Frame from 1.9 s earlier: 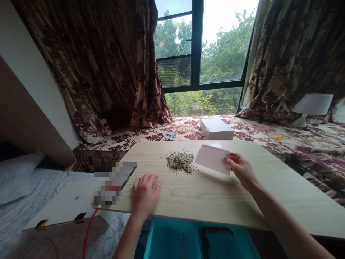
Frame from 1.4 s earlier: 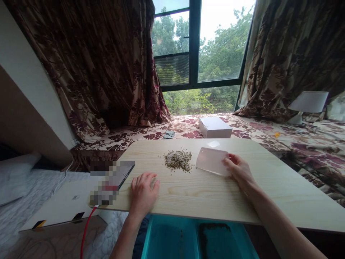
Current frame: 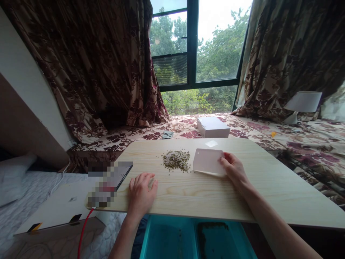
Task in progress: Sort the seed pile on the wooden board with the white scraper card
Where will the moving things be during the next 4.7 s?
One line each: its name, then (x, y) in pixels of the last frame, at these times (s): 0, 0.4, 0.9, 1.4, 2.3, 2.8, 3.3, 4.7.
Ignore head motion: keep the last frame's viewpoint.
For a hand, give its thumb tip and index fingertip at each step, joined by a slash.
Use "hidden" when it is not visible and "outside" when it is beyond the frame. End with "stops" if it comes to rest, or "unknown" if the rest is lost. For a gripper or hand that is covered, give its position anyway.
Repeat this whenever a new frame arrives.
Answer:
white translucent scraper card: (209, 161) (207, 162) (204, 164) (212, 190) (202, 161) (203, 163) (205, 164) (195, 164)
right hand: (219, 157)/(218, 154) (217, 157)/(216, 154) (214, 159)/(213, 156) (216, 172)/(213, 172) (212, 157)/(212, 154) (214, 158)/(213, 155) (215, 159)/(215, 157) (205, 158)/(203, 155)

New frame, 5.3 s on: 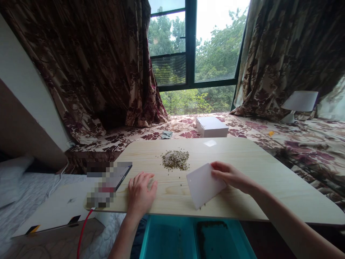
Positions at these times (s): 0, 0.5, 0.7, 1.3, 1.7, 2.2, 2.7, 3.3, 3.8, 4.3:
white translucent scraper card: (205, 185) (195, 164) (190, 165) (186, 171) (198, 197) (207, 159) (204, 161) stops
right hand: (211, 171)/(209, 171) (205, 158)/(204, 157) (200, 160)/(199, 158) (194, 163)/(192, 161) (202, 177)/(199, 176) (218, 156)/(218, 153) (214, 157)/(214, 155) stops

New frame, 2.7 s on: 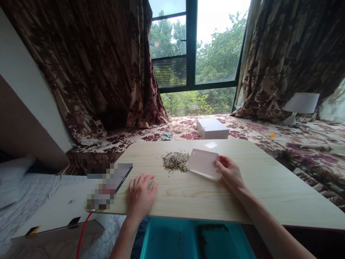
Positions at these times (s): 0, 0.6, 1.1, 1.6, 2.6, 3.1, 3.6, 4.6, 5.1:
white translucent scraper card: (204, 163) (207, 163) (207, 163) (205, 164) (207, 165) (207, 165) (204, 166) (199, 164) (194, 168)
right hand: (214, 159)/(215, 157) (218, 159)/(218, 156) (217, 160)/(217, 157) (217, 160)/(217, 157) (218, 161)/(217, 158) (218, 161)/(217, 158) (216, 161)/(215, 158) (209, 159)/(209, 157) (201, 160)/(200, 157)

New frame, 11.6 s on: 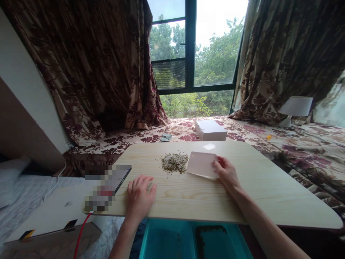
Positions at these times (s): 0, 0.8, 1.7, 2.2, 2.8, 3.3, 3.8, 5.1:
white translucent scraper card: (203, 165) (206, 166) (206, 176) (195, 193) (205, 176) (190, 180) (192, 178) (206, 165)
right hand: (213, 160)/(213, 157) (217, 162)/(216, 159) (216, 173)/(220, 171) (208, 188)/(209, 185) (216, 173)/(220, 171) (200, 175)/(204, 174) (204, 172)/(206, 169) (216, 160)/(217, 157)

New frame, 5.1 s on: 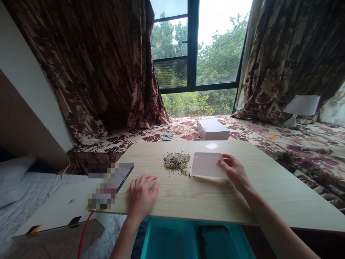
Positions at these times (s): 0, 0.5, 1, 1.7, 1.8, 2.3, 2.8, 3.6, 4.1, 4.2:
white translucent scraper card: (209, 165) (206, 166) (206, 166) (207, 165) (208, 165) (208, 166) (208, 166) (200, 167) (204, 181) (207, 187)
left hand: (156, 183)/(157, 179) (156, 183)/(157, 179) (157, 183)/(159, 182) (180, 182)/(185, 177) (182, 181)/(189, 175) (182, 181)/(189, 177) (178, 183)/(187, 177) (169, 187)/(173, 185) (164, 185)/(166, 183) (164, 185)/(166, 183)
right hand: (219, 159)/(220, 157) (216, 160)/(217, 157) (217, 159)/(217, 156) (217, 159)/(217, 156) (218, 161)/(218, 157) (218, 161)/(218, 158) (217, 161)/(218, 158) (208, 160)/(208, 157) (210, 169)/(209, 167) (212, 173)/(211, 171)

